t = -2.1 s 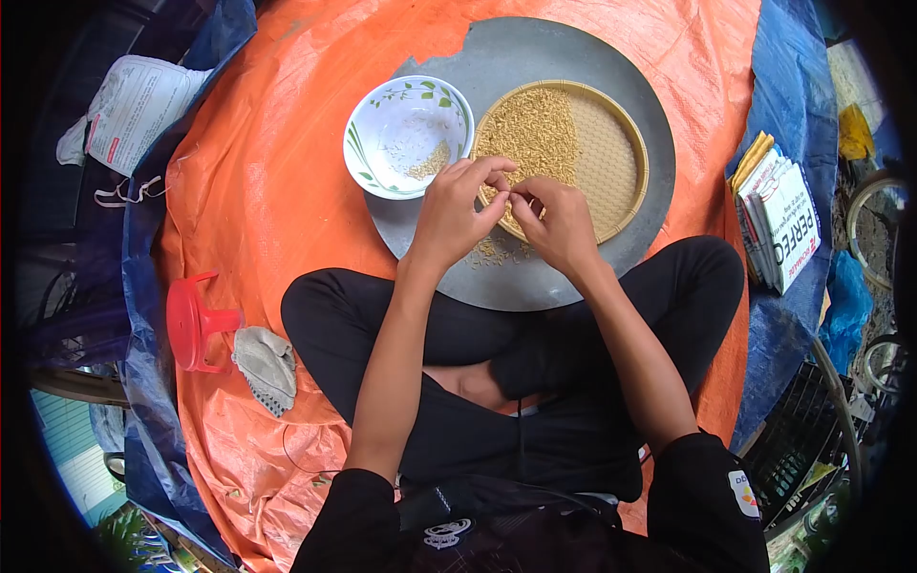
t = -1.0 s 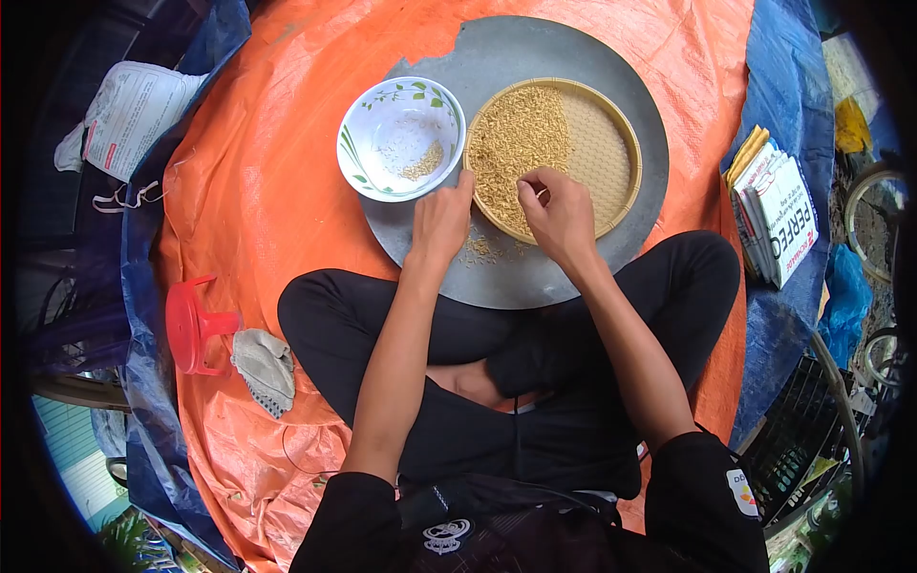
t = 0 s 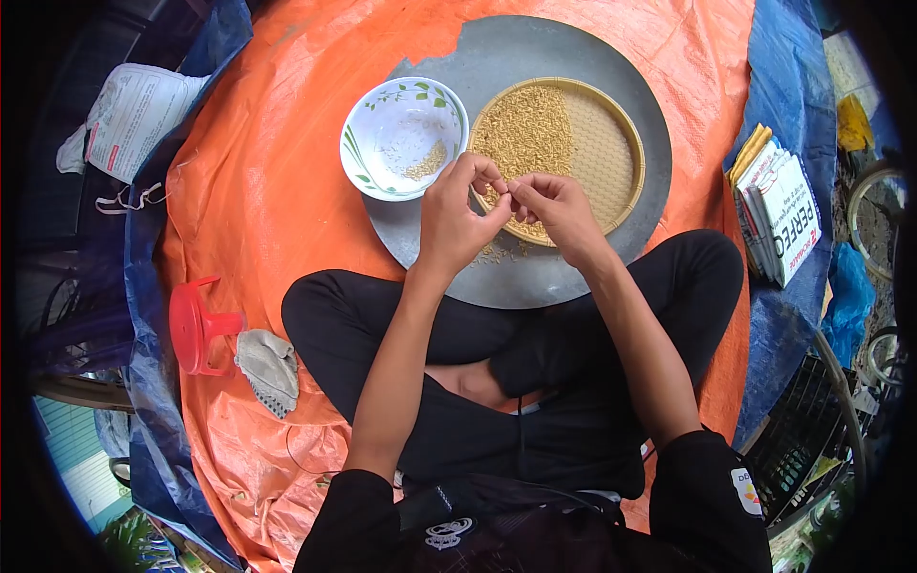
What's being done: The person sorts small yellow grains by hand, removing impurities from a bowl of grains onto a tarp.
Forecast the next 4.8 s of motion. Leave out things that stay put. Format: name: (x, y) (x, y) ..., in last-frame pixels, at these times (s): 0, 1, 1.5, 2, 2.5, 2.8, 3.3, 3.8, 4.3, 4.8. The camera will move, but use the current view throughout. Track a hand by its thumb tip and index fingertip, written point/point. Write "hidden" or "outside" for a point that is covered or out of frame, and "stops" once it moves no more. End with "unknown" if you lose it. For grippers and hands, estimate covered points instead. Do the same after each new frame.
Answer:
small yellow rice grain: (509, 189) (495, 199) (495, 205) (495, 208) (495, 208) (496, 209) (495, 205) (497, 208) (492, 202) (487, 210)
left hand: (505, 195)/(493, 177) (494, 198)/(478, 160) (493, 205)/(480, 176) (493, 210)/(485, 186) (491, 210)/(490, 179) (492, 213)/(492, 183) (491, 207)/(489, 183) (493, 214)/(496, 191) (487, 206)/(485, 180) (486, 215)/(480, 191)
right hand: (511, 186)/(504, 199) (497, 205)/(496, 207) (501, 211)/(501, 211) (503, 215)/(503, 216) (503, 214)/(503, 216) (502, 215)/(504, 215) (502, 212)/(502, 214) (503, 215)/(505, 218) (505, 207)/(496, 213) (495, 216)/(493, 228)

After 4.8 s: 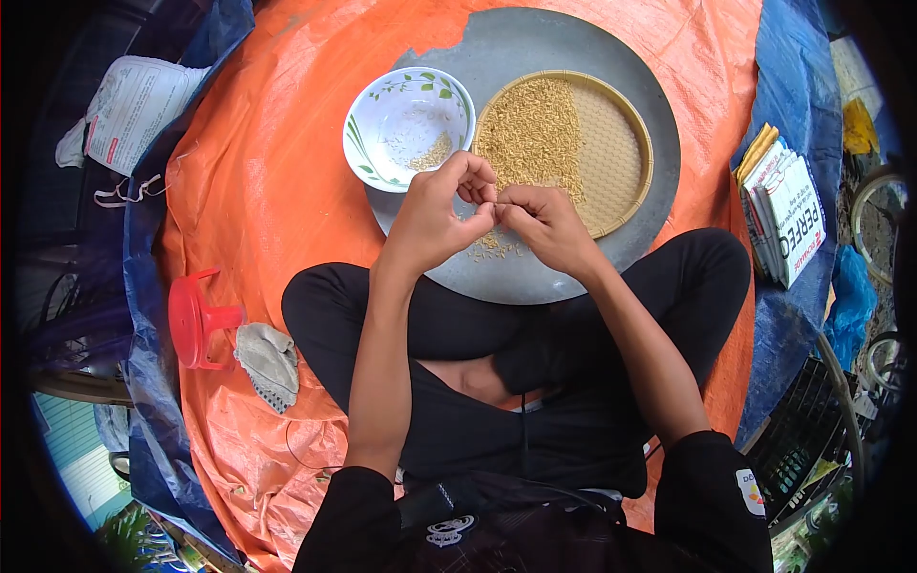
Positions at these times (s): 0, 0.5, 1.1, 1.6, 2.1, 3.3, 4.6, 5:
small yellow rice grain: (494, 203) (502, 212) (502, 222) (503, 222) (467, 207) hidden hidden hidden
left hand: (494, 209)/(488, 184) (498, 217)/(498, 198) (496, 227)/(502, 209) (494, 227)/(502, 206) (465, 215)/(468, 193) (519, 186)/(518, 173) (505, 193)/(503, 163) (503, 194)/(503, 170)
right hand: (502, 210)/(500, 222) (507, 215)/(502, 238) (507, 220)/(504, 243) (508, 221)/(511, 246) (485, 247)/(505, 263) (506, 238)/(517, 242) (515, 193)/(513, 188) (513, 197)/(512, 191)

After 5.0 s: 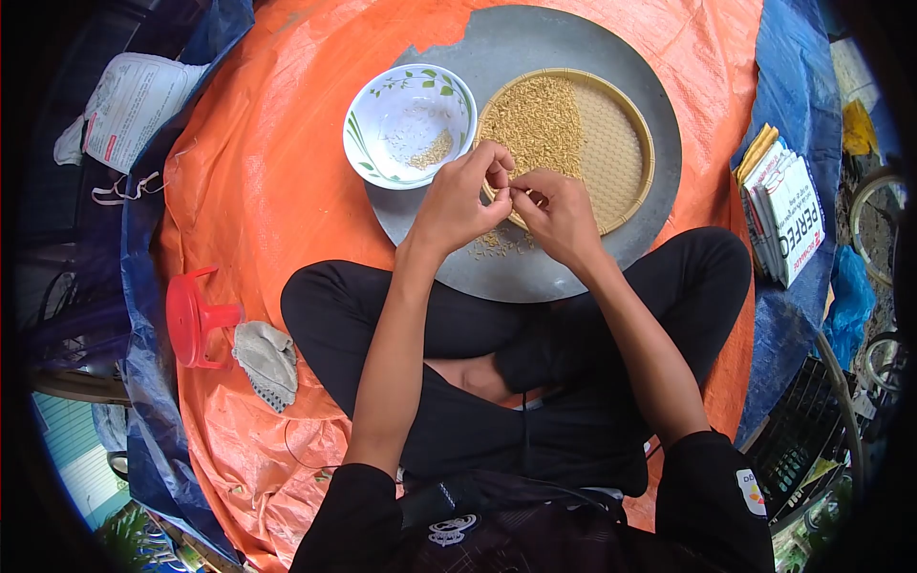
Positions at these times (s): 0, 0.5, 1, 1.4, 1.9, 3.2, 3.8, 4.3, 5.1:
left hand: (505, 191)/(506, 167) (508, 196)/(507, 173) (513, 203)/(514, 181) (506, 193)/(507, 167) (505, 188)/(502, 162) (507, 189)/(510, 171) (493, 192)/(489, 177) (507, 195)/(508, 180) (507, 195)/(494, 180)
right hand: (515, 195)/(514, 188) (518, 198)/(516, 193) (522, 204)/(520, 200) (517, 195)/(513, 187) (515, 189)/(509, 187) (519, 185)/(514, 189) (516, 194)/(504, 198) (521, 191)/(508, 206) (515, 195)/(506, 212)

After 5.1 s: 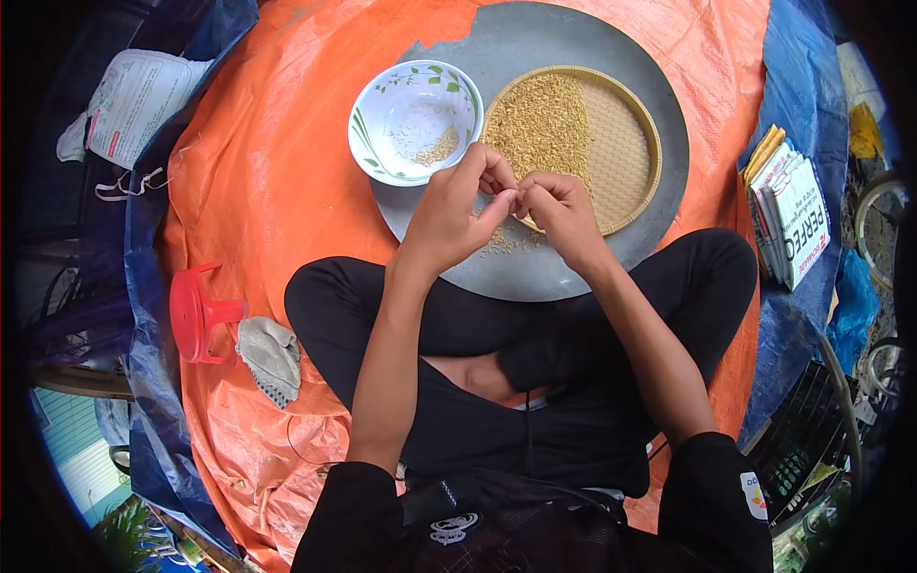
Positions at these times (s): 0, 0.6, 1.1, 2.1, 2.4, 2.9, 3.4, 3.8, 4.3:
small yellow rice grain: (516, 192) (409, 133) hidden hidden hidden hidden hidden hidden hidden
small yellow rice grain: hidden hidden hidden (519, 175) (523, 179) (522, 174) (515, 182) (509, 190) (508, 197)
left hand: (513, 194)/(500, 178) (409, 131)/(392, 131) (418, 132)/(406, 133) (512, 191)/(513, 167) (519, 196)/(515, 165) (514, 182)/(508, 155) (509, 185)/(506, 161) (505, 195)/(504, 155) (503, 200)/(510, 166)
right hand: (522, 193)/(512, 210) (495, 249)/(500, 245) (537, 208)/(536, 207) (516, 176)/(511, 201) (523, 179)/(513, 205) (527, 170)/(511, 194) (518, 188)/(512, 195) (516, 195)/(514, 198) (513, 203)/(514, 202)

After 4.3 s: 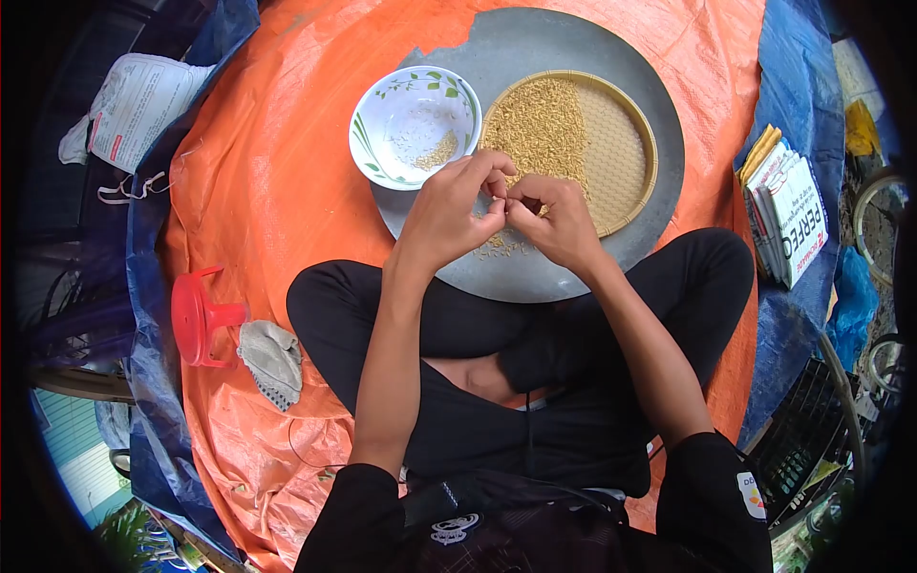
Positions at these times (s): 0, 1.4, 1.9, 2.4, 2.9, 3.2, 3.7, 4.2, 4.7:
small yellow rice grain: (506, 199) (505, 204) (505, 204) (504, 202) (506, 200) (506, 207) (490, 214) (508, 212) (512, 209)
left hand: (501, 203)/(507, 169) (499, 211)/(507, 187) (496, 209)/(511, 177) (497, 208)/(510, 173) (500, 203)/(511, 174) (491, 230)/(510, 200) (478, 208)/(479, 187) (499, 220)/(508, 197) (505, 215)/(516, 191)
right hand: (511, 205)/(513, 205) (512, 213)/(513, 210) (511, 211)/(516, 212) (511, 210)/(514, 212) (509, 204)/(505, 212) (505, 211)/(495, 223) (496, 212)/(486, 223) (509, 215)/(500, 227) (518, 207)/(510, 226)

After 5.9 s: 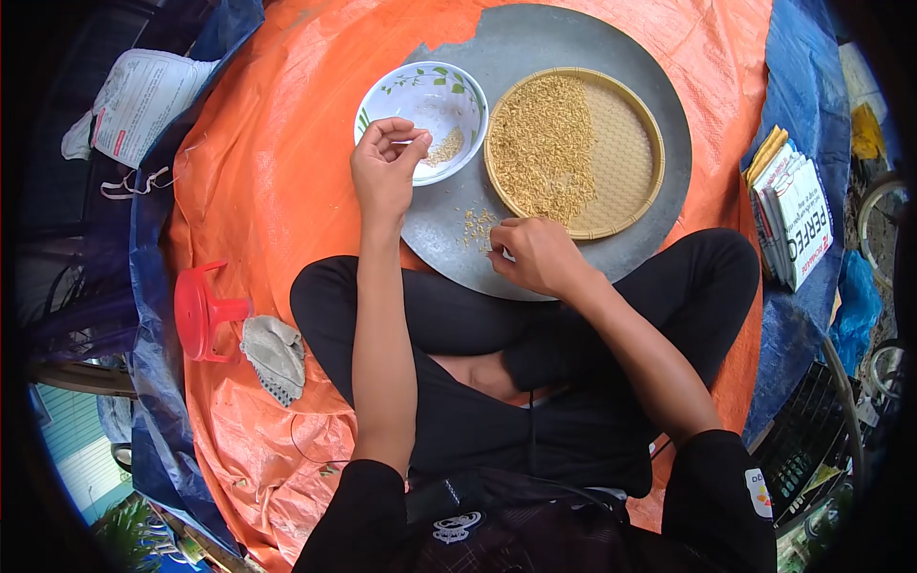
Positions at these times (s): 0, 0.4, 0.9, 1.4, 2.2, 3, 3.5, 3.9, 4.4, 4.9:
small yellow rice grain: hidden hidden hidden (525, 169) (532, 168) (526, 182) (522, 187) (523, 189) (527, 194) (519, 198)
left hand: (431, 137)/(414, 126) (482, 204)/(478, 182) (520, 183)/(519, 167) (522, 173)/(522, 168) (527, 168)/(530, 165) (521, 185)/(521, 159) (520, 191)/(517, 169) (520, 192)/(515, 166) (522, 198)/(525, 160) (514, 202)/(523, 162)
right hand: (497, 255)/(508, 252) (512, 260)/(519, 253) (513, 270)/(524, 261) (515, 240)/(524, 234) (530, 177)/(523, 179) (536, 184)/(528, 189) (526, 191)/(526, 198) (528, 191)/(529, 196) (531, 196)/(533, 199) (522, 204)/(527, 207)

